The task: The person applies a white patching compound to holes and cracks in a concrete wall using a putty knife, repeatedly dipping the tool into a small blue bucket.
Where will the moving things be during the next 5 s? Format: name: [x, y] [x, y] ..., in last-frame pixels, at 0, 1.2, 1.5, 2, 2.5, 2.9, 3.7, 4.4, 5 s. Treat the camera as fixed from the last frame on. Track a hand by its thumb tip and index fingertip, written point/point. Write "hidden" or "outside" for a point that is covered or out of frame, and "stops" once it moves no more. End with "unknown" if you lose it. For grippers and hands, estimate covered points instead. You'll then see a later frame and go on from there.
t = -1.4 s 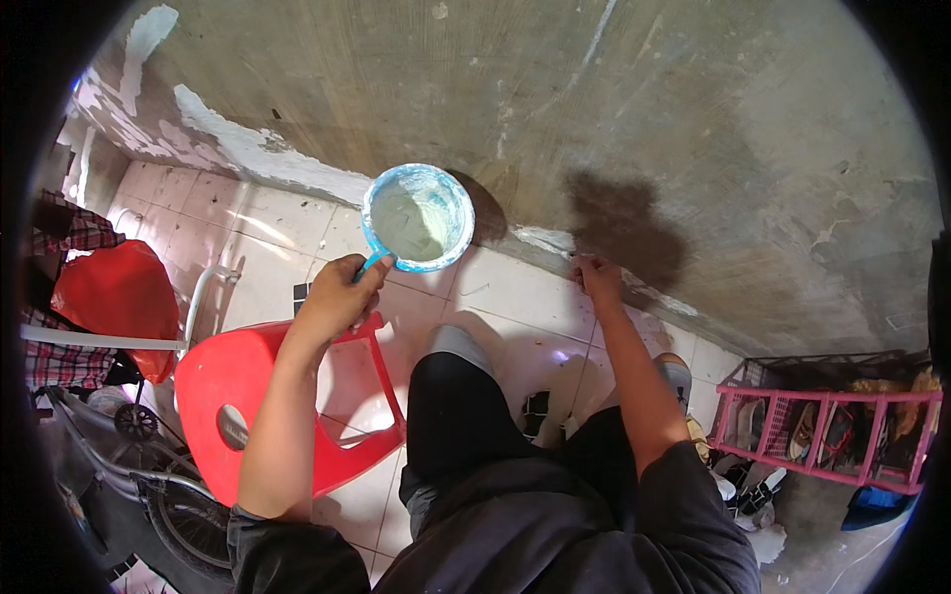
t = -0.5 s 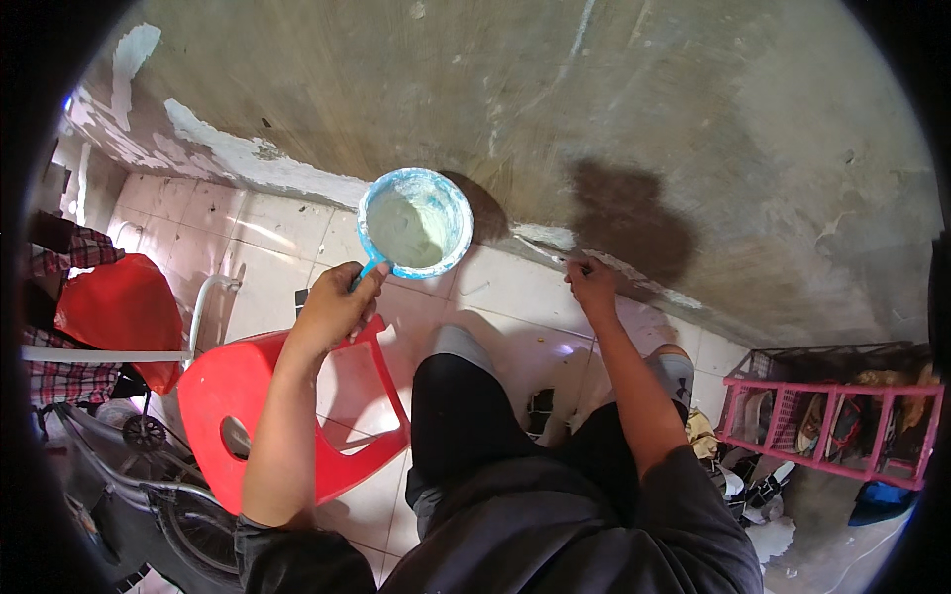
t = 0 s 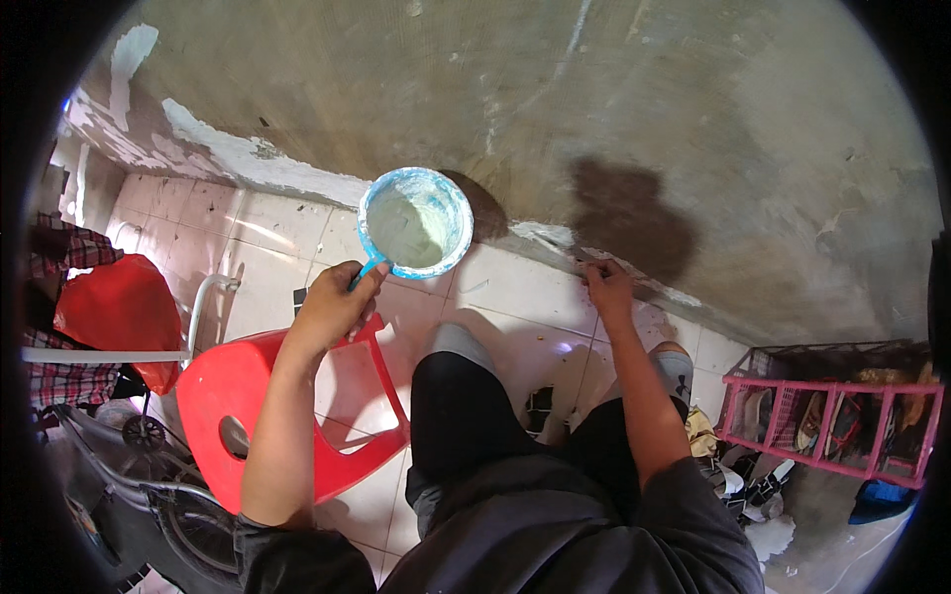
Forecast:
putty knife with black handle: [569, 257] [566, 255] [553, 243] [546, 239] [547, 240] [544, 248] [582, 248] [587, 257] [593, 260]
right hand: [587, 266]/[586, 268] [586, 267]/[583, 267] [570, 254]/[569, 258] [560, 242]/[562, 248] [566, 241]/[566, 247] [561, 250]/[563, 254] [597, 258]/[595, 260] [604, 267]/[605, 268] [610, 269]/[613, 271]

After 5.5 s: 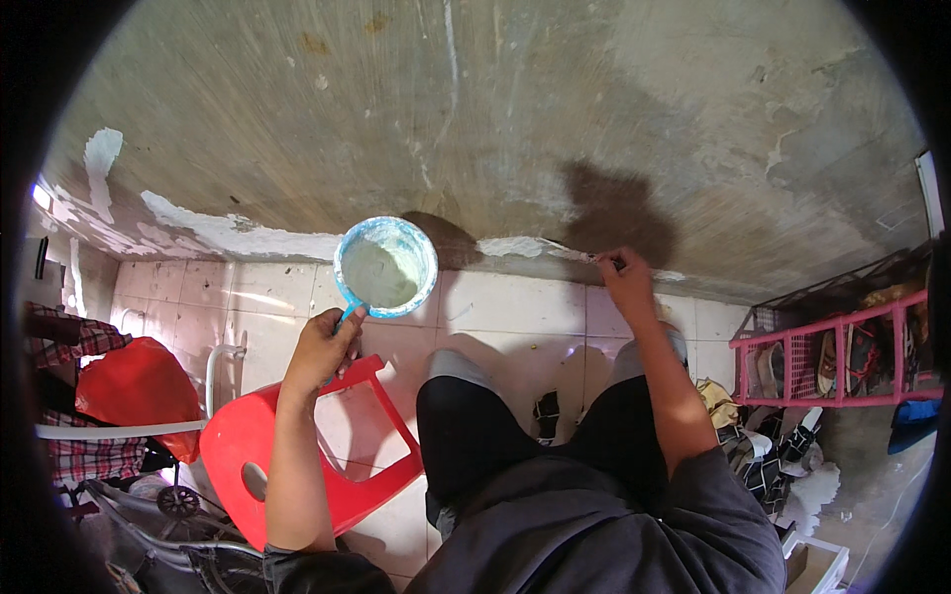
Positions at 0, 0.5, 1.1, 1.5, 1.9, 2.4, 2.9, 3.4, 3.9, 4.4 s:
putty knife with black handle: [581, 255] [578, 249] [546, 247] [522, 245] [531, 260] [553, 260] [586, 265] [598, 252] [596, 255] [606, 259]
right hand: [597, 262]/[598, 261] [593, 255]/[596, 256] [560, 252]/[564, 253] [536, 245]/[542, 244] [548, 261]/[552, 260] [571, 263]/[575, 262] [604, 269]/[608, 270] [612, 254]/[615, 255] [606, 259]/[611, 260] [620, 260]/[626, 264]

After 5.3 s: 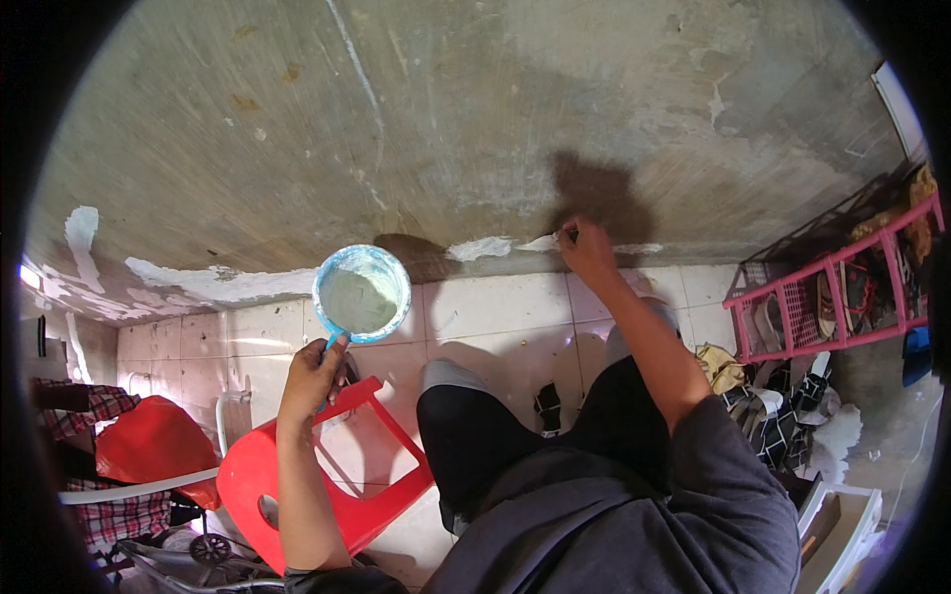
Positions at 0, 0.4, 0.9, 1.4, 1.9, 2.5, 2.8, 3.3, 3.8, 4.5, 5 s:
small blue bucket with handle: [361, 294] [362, 293] [361, 295] [362, 295] [363, 295] [400, 301] [413, 310] [413, 312] [411, 312] [406, 322] [405, 321]
putty knife with black handle: [550, 238] [562, 257] [568, 258] [571, 252] [559, 252] [502, 276] [442, 300] [431, 324] [455, 315] [577, 255] [572, 237]
left hand: [345, 337]/[342, 363] [344, 337]/[341, 365] [343, 338]/[342, 364] [343, 338]/[342, 365] [343, 337]/[342, 364] [369, 354]/[367, 364] [380, 358]/[369, 362] [381, 360]/[365, 369] [378, 358]/[367, 363] [371, 364]/[362, 369] [373, 360]/[359, 378]
right hand: [562, 234]/[569, 230] [573, 254]/[580, 250] [578, 253]/[587, 250] [581, 253]/[588, 249] [569, 250]/[574, 247] [555, 294]/[555, 276] [469, 332]/[464, 313] [457, 343]/[453, 325] [499, 329]/[495, 313] [590, 257]/[594, 252] [582, 235]/[585, 233]

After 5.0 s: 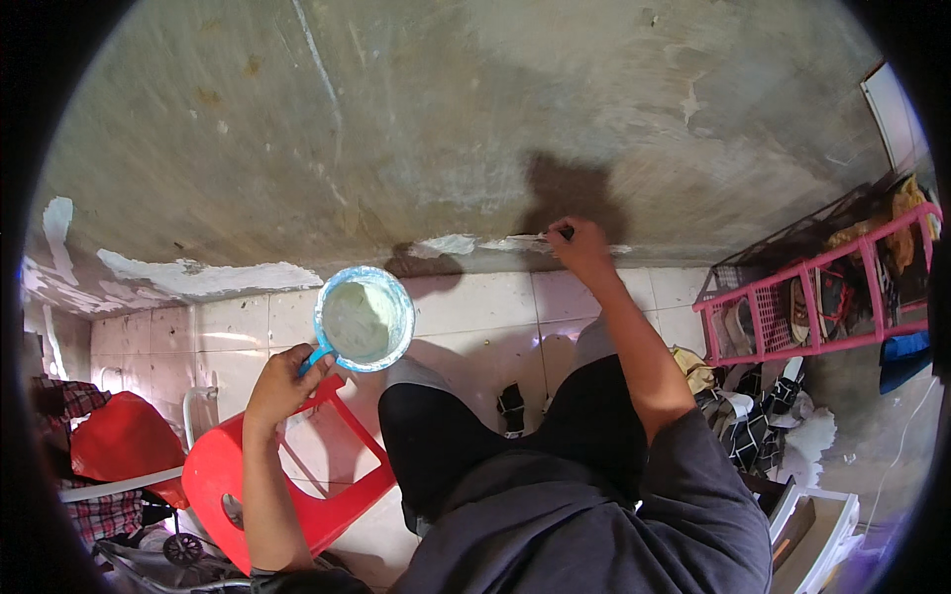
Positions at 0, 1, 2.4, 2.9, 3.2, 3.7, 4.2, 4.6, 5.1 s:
putty knife with black handle: [538, 236] [542, 239] [559, 243] [557, 241] [553, 245] stops
right hand: [548, 234]/[552, 232] [550, 244]/[553, 240] [569, 248]/[572, 246] [566, 240]/[570, 237] [563, 239]/[568, 237] [566, 243]/[572, 240] [554, 248]/[559, 244] [553, 247]/[559, 244] [561, 244]/[566, 241]

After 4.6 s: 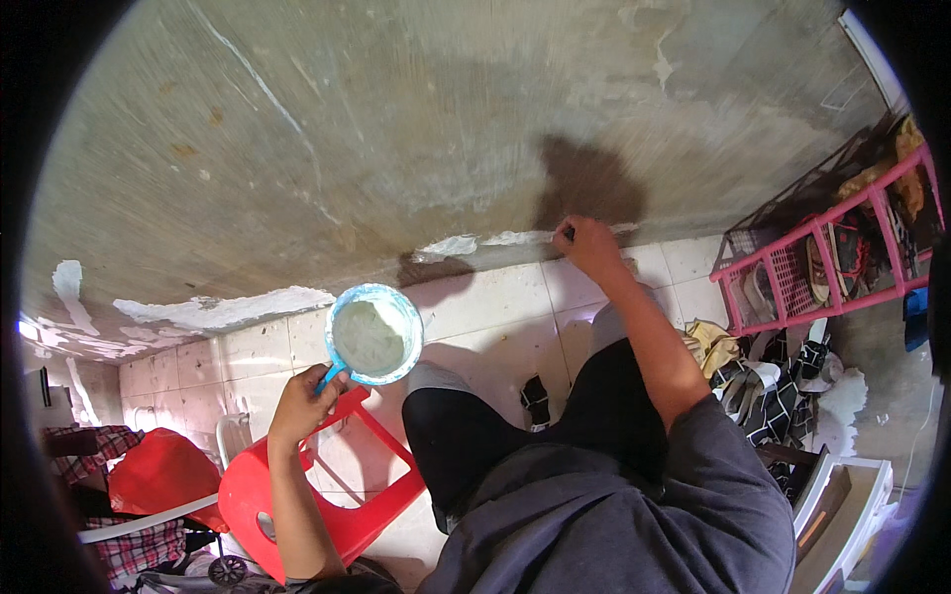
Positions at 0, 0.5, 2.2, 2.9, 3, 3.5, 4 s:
small blue bucket with handle: [373, 334] [374, 336] [372, 331] [326, 304] stops
putty knife with black handle: [548, 239] [553, 235] [502, 258] [503, 230] [504, 236] [482, 241] [470, 260]
left hand: [347, 376]/[341, 392] [344, 379]/[342, 388] [344, 369]/[336, 390] [319, 343]/[324, 374] stops
right hand: [556, 237]/[562, 232] [563, 232]/[568, 229] [510, 259]/[514, 254] [512, 228]/[513, 221] [510, 235]/[512, 228] [486, 242]/[487, 238] [475, 254]/[480, 250]

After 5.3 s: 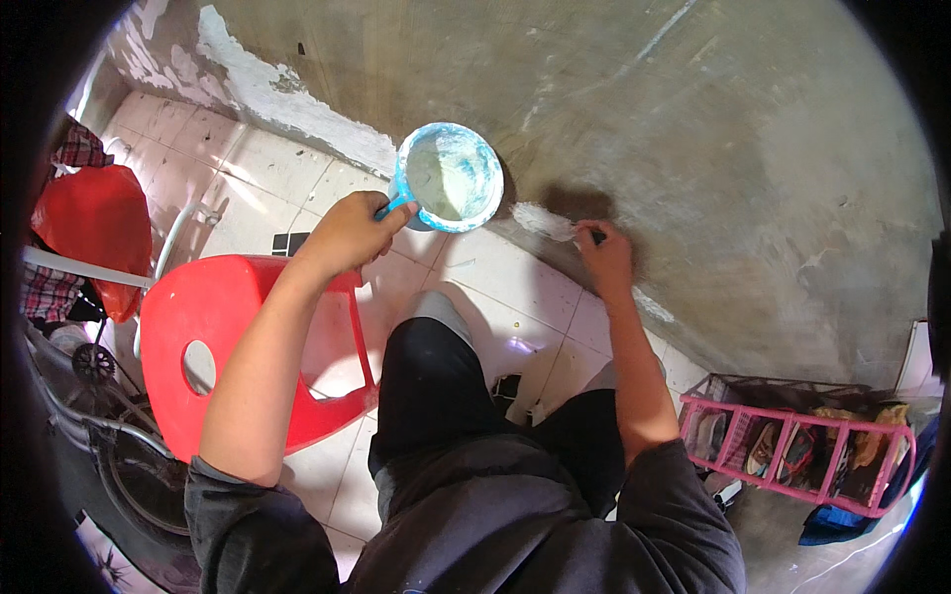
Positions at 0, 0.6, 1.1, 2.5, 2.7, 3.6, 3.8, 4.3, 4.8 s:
small blue bucket with handle: [449, 177] [451, 177] [454, 177] [455, 177] [457, 188] [494, 259] [503, 256] [483, 219] [448, 201]
putty knife with black handle: [571, 227] [571, 214] [571, 233] [616, 253] [633, 251] [544, 286] [532, 281] [515, 238] [483, 214]
left hand: [416, 208]/[388, 237] [418, 208]/[389, 238] [423, 205]/[391, 234] [417, 203]/[383, 234] [413, 209]/[380, 237] [439, 268]/[415, 283] [447, 267]/[417, 285] [447, 244]/[414, 264] [390, 222]/[370, 240]
right hand: [579, 229]/[581, 227] [582, 218]/[580, 215] [578, 236]/[578, 234] [624, 254]/[623, 251] [656, 269]/[652, 264] [538, 300]/[557, 275] [614, 300]/[624, 269] [608, 420]/[616, 412] [580, 431]/[588, 427]

